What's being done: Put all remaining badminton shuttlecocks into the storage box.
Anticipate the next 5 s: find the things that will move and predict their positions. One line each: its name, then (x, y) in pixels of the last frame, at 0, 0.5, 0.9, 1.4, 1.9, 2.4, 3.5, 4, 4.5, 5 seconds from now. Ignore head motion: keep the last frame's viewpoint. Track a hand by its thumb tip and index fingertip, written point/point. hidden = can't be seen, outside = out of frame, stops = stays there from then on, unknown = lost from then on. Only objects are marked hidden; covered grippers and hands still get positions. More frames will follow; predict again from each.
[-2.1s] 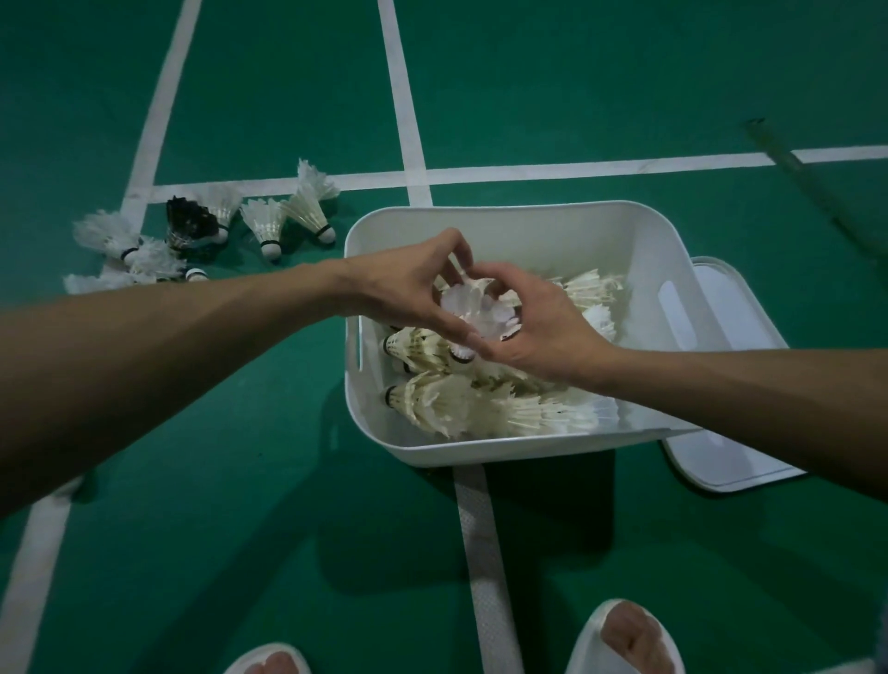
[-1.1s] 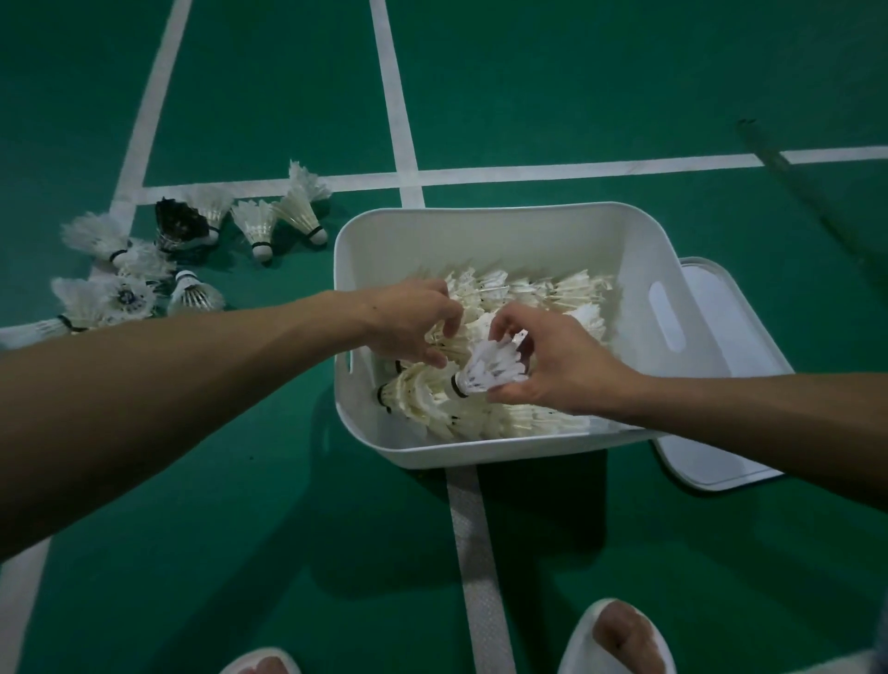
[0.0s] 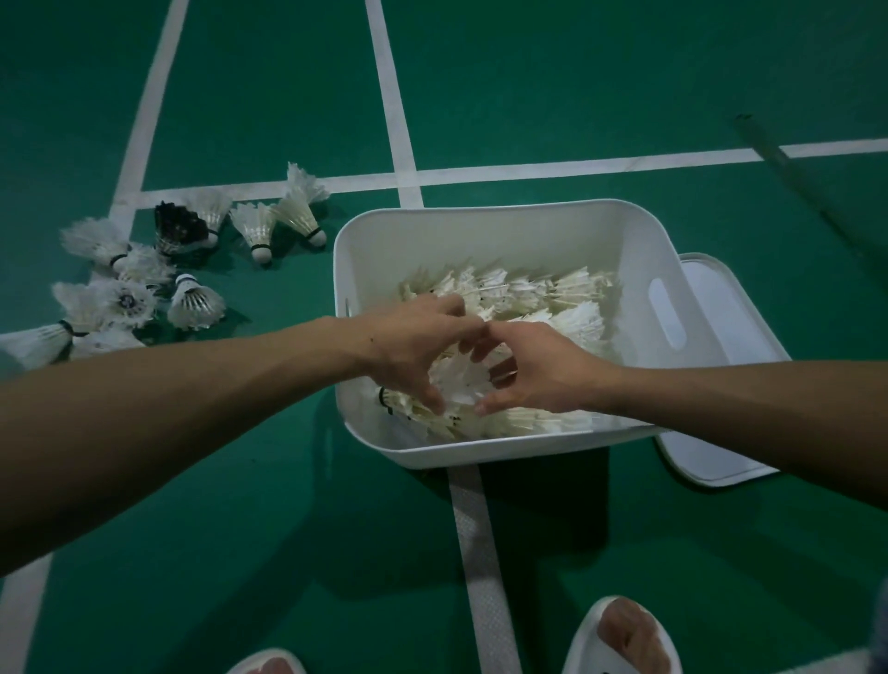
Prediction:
white feather shuttlecock: hidden hidden hidden hidden hidden hidden (84, 363) (84, 363) (70, 419) (147, 419)
white feather shuttlecock: (105, 345) (105, 345) (105, 345) (105, 345) (105, 345) (105, 345) (105, 345) (105, 345) (51, 425) (145, 436)
cream feather shuttlecock: hidden hidden hidden hidden hidden hidden (38, 470) (38, 470) (47, 488) (98, 487)
left hand: (451, 408)/(480, 349) (445, 401)/(479, 333) (448, 396)/(487, 327) (449, 403)/(520, 328) (454, 401)/(516, 320) (444, 393)/(511, 298) (58, 432)/(38, 349) (67, 419)/(44, 366) (61, 463)/(58, 405) (114, 437)/(109, 423)
right hand: (469, 412)/(462, 349) (553, 370)/(545, 301) (548, 340)/(539, 300) (548, 358)/(542, 300) (543, 347)/(534, 306) (529, 357)/(519, 291) (109, 382)/(102, 311) (98, 415)/(69, 342) (98, 414)/(74, 384) (132, 420)/(132, 384)

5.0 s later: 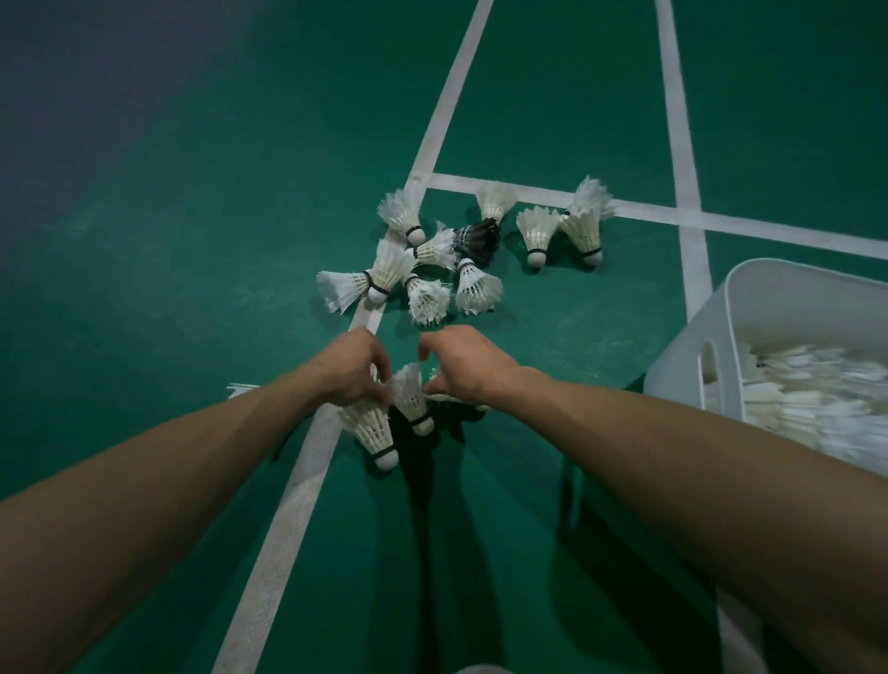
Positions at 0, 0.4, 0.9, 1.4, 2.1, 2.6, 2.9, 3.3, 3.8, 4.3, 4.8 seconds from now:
white feather shuttlecock: (455, 393) (513, 319) outside outside outside outside outside (871, 500) (857, 503) outside outside
white feather shuttlecock: (411, 399) (441, 334) (789, 197) outside (842, 427) (832, 408) (827, 409) (821, 412) (828, 413) outside outside
cream feather shuttlecock: (372, 432) (409, 384) (748, 281) outside (786, 454) (773, 433) (770, 433) (760, 433) (763, 434) (848, 458) (848, 442)
left hand: (396, 393)/(390, 377) (421, 346)/(411, 335) (758, 214)/(745, 205) outside (835, 416)/(817, 399) (823, 395)/(811, 383) (818, 389)/(807, 378) (818, 392)/(801, 377) (820, 395)/(808, 380) outside outside
right hand: (420, 384)/(422, 350) (485, 295)/(489, 262) outside outside outside outside (880, 515)/(882, 454) (855, 525)/(842, 449) (844, 526)/(838, 444) outside outside

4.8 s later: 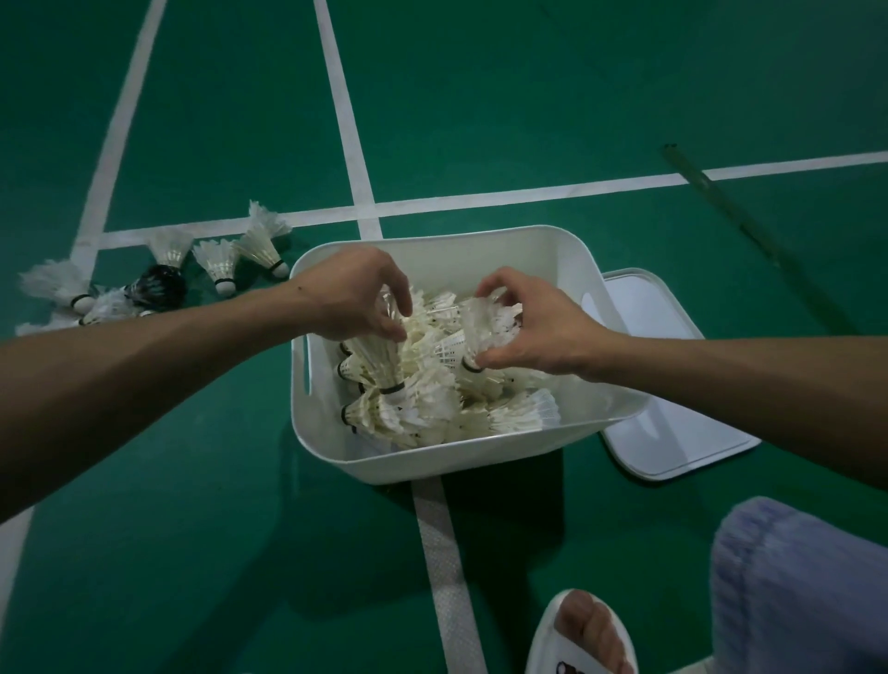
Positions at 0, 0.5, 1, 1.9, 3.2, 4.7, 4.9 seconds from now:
white feather shuttlecock: (484, 331) (498, 347) (487, 358) (450, 384) (459, 407) stops
cream feather shuttlecock: (380, 364) (381, 371) (379, 372) (375, 369) (506, 357) (491, 386) (489, 388)
left hand: (415, 333)/(417, 312) (410, 339)/(411, 319) (409, 340)/(410, 321) (408, 336)/(407, 317) (466, 374)/(466, 321) (466, 398)/(471, 327) (465, 400)/(472, 326)
right hand: (470, 362)/(472, 292) (487, 371)/(473, 313) (480, 378)/(469, 326) (443, 414)/(435, 356) (517, 358)/(511, 307) (483, 414)/(477, 366) (488, 418)/(475, 372)

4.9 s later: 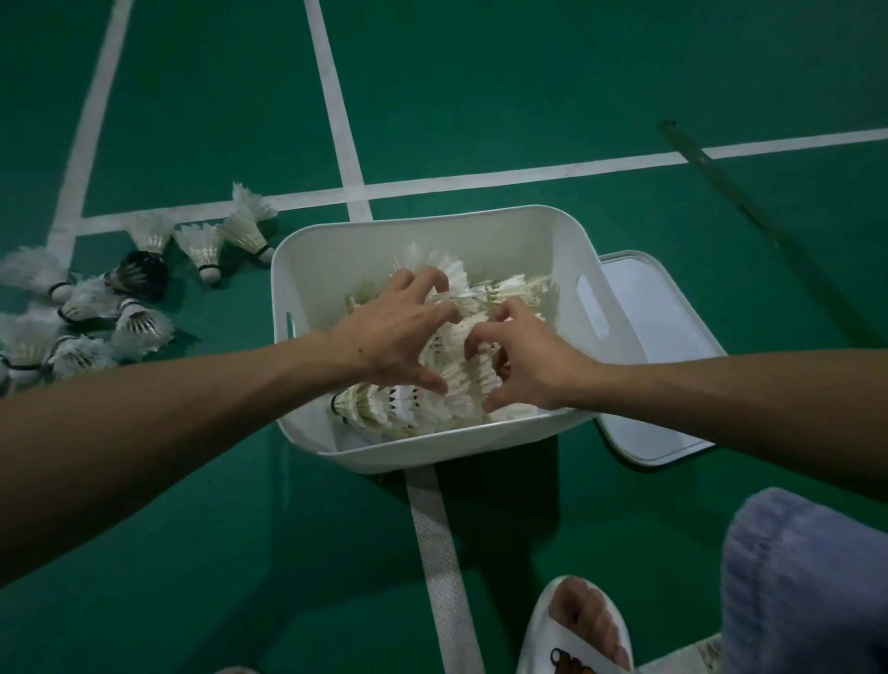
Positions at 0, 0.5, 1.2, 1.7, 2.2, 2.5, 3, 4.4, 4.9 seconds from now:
cream feather shuttlecock: (481, 375) (470, 396) (470, 396) hidden hidden hidden hidden hidden hidden
white feather shuttlecock: (430, 277) (455, 273) (517, 313) (539, 329) (545, 353) (544, 355) (528, 371) (520, 376) (534, 393)
left hand: (456, 387)/(463, 312) (434, 292)/(468, 281) (511, 327)/(509, 280) (474, 423)/(529, 371) (462, 434)/(515, 374) (448, 415)/(512, 357) (448, 413)/(512, 357) (401, 418)/(465, 343) (403, 417)/(464, 339)
right hand: (481, 406)/(467, 359) (489, 369)/(485, 293) (507, 341)/(491, 256) (527, 344)/(506, 288) (549, 374)/(528, 333) (550, 375)/(531, 333) (522, 404)/(509, 360) (514, 402)/(502, 371) (519, 357)/(529, 305)

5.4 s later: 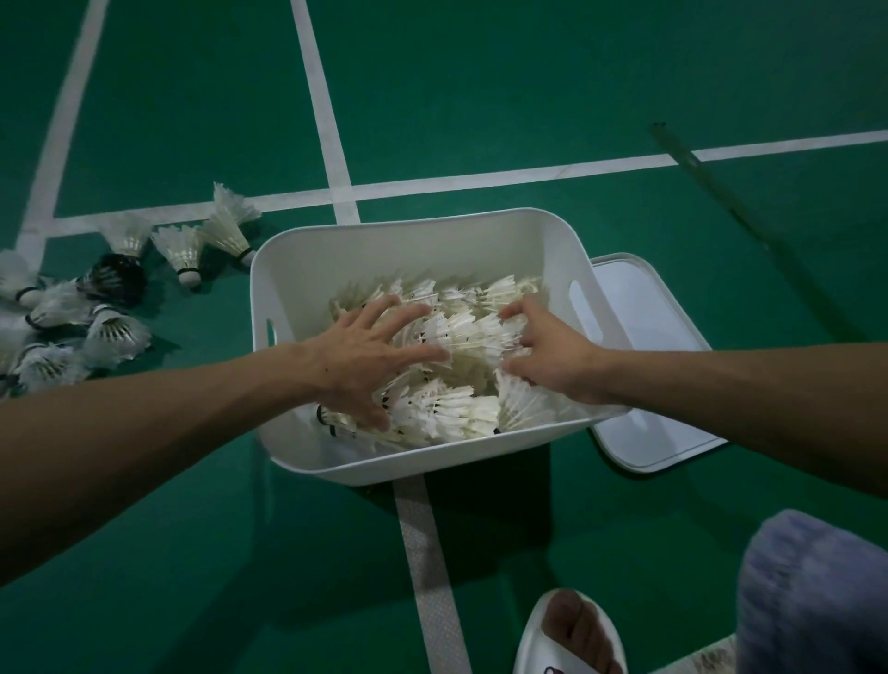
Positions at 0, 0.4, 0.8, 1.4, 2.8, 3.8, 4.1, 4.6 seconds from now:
white feather shuttlecock: (524, 404) (524, 404) (528, 391) (524, 383) (501, 383) hidden hidden hidden
white feather shuttlecock: (115, 335) (115, 335) (115, 335) (115, 335) (115, 335) (115, 335) (115, 335) (137, 345)
ragged white shuttlecock: (50, 367) (50, 367) (50, 367) (50, 367) (50, 367) (50, 367) (50, 367) (68, 376)
white feather shuttlecock: hidden hidden hidden hidden outside outside outside (26, 350)
left hand: (392, 426)/(453, 345) (403, 434)/(472, 352) (419, 417)/(493, 383) (418, 415)/(486, 373) (414, 419)/(482, 369) outside (63, 383)/(19, 314) (40, 372)/(34, 328)
right hand: (508, 367)/(501, 322) (509, 351)/(511, 304) (516, 379)/(527, 305) (536, 384)/(532, 325) (511, 394)/(502, 306) (52, 365)/(50, 301) (85, 373)/(58, 306) (107, 358)/(118, 326)

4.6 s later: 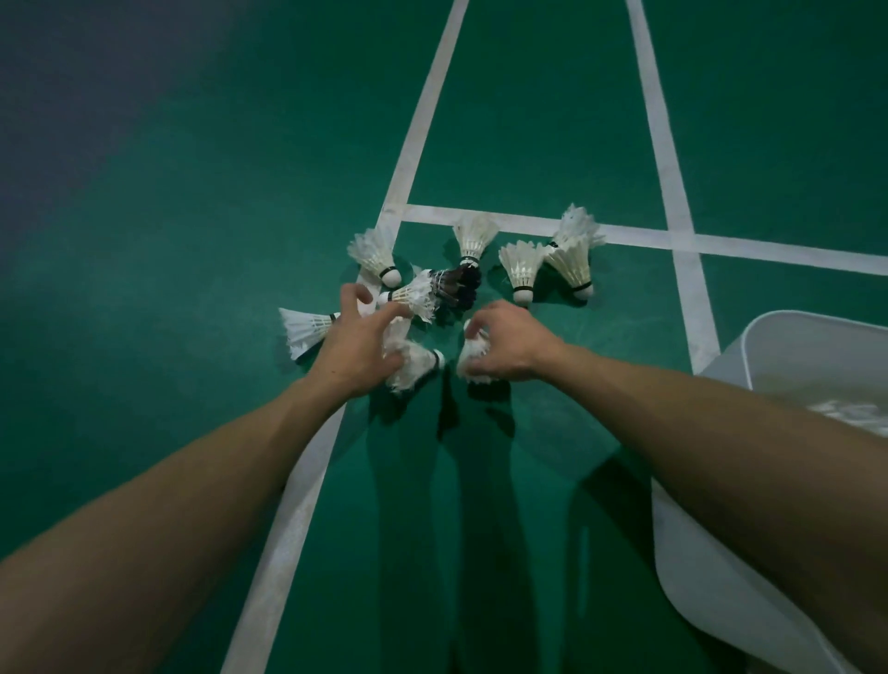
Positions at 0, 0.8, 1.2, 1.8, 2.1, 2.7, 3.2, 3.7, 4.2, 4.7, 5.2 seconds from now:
white feather shuttlecock: (476, 356) (608, 349) outside outside outside outside outside outside outside outside outside
ragged white shuttlecock: (415, 366) (531, 360) (886, 358) outside outside outside outside outside outside outside outside
white feather shuttlecock: (393, 331) (488, 393) (787, 429) hidden hidden hidden outside outside outside outside (886, 540)
left hand: (400, 356)/(408, 314) (519, 341)/(534, 317) outside outside outside outside outside outside outside outside outside
right hand: (459, 363)/(466, 331) (564, 418)/(564, 337) (876, 430)/outside outside outside outside outside outside outside outside outside

